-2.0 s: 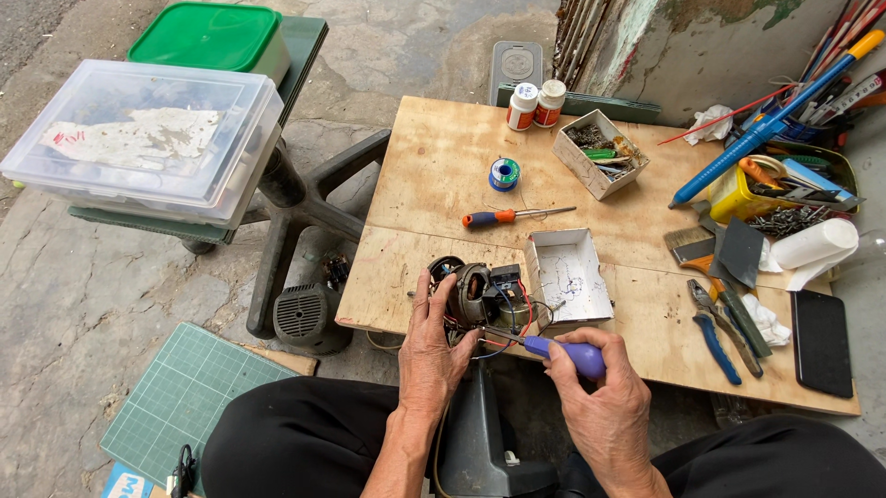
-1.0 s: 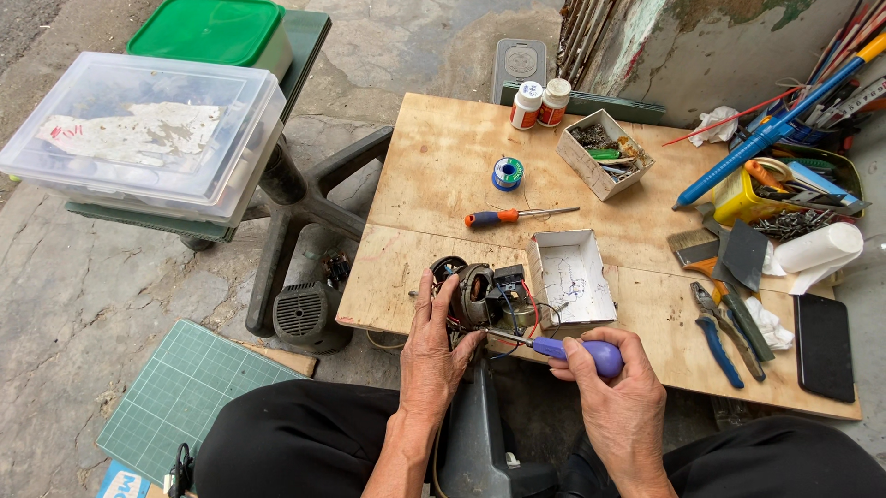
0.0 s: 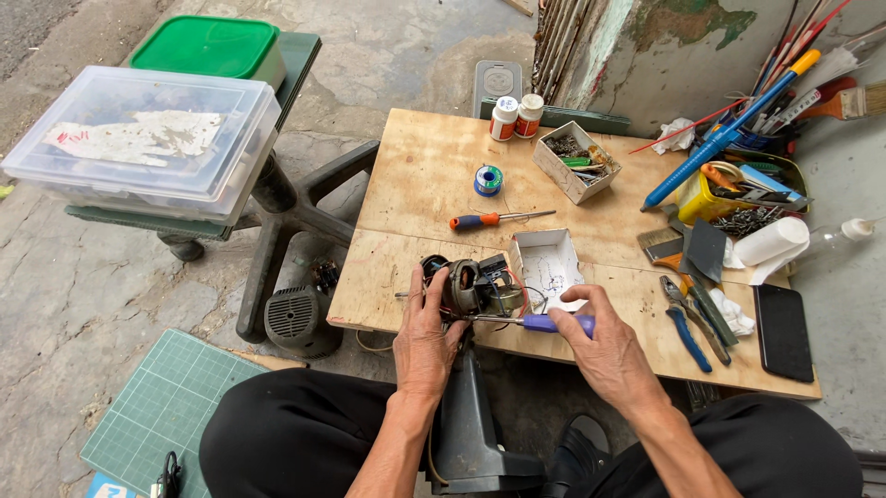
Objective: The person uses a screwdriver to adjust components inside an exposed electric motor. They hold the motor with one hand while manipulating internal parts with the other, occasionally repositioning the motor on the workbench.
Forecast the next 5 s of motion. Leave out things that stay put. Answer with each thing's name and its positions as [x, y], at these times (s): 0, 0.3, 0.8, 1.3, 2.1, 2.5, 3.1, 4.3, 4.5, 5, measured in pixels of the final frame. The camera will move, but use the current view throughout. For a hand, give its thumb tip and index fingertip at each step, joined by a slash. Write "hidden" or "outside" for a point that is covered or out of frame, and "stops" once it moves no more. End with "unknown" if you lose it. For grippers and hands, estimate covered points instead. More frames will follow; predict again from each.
purple-handled screwdriver: [534, 322] [547, 318] [553, 312] [552, 313] [558, 306] stops
exposed electric fan motor: [471, 288] [478, 288] [489, 284] [487, 285] stops
left hand: [462, 327]/[445, 270] [468, 325]/[454, 269] [480, 322]/[470, 268] [495, 324]/[466, 261] [551, 301]/[556, 314] [541, 302]/[546, 304] [550, 306]/[554, 300] [560, 303]/[561, 315] [561, 301]/[560, 301] [561, 296]/[568, 317]
right hand: [558, 308]/[561, 310] [567, 308]/[579, 301] [594, 296]/[596, 293] [590, 288]/[586, 290] [582, 292]/[584, 279] [603, 274]/[586, 301] [596, 285]/[590, 313] [586, 295]/[585, 285] [597, 287]/[588, 297] [588, 296]/[587, 280]

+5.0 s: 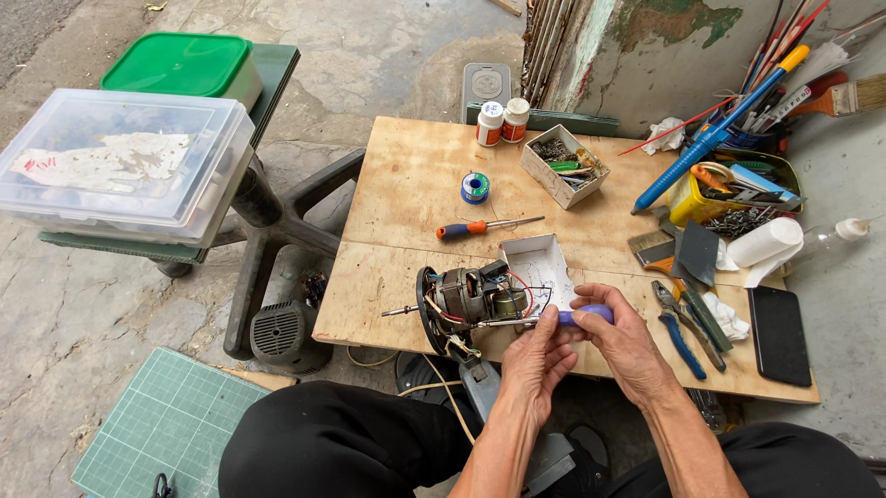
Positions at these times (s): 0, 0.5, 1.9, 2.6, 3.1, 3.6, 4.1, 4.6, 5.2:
left hand: [551, 308]/[559, 328] [550, 315]/[555, 323] [546, 309]/[560, 325] [536, 340]/[537, 329] [478, 334]/[474, 321] [508, 336]/[511, 335] [527, 307]/[529, 318] [533, 304]/[543, 314] [531, 314]/[537, 312]
right hand: [578, 307]/[577, 290] [583, 306]/[579, 299] [586, 302]/[581, 292] [594, 293]/[578, 304] [586, 307]/[579, 286] [586, 293]/[576, 302] [589, 303]/[581, 293] [594, 311]/[582, 296] [592, 299]/[586, 296]

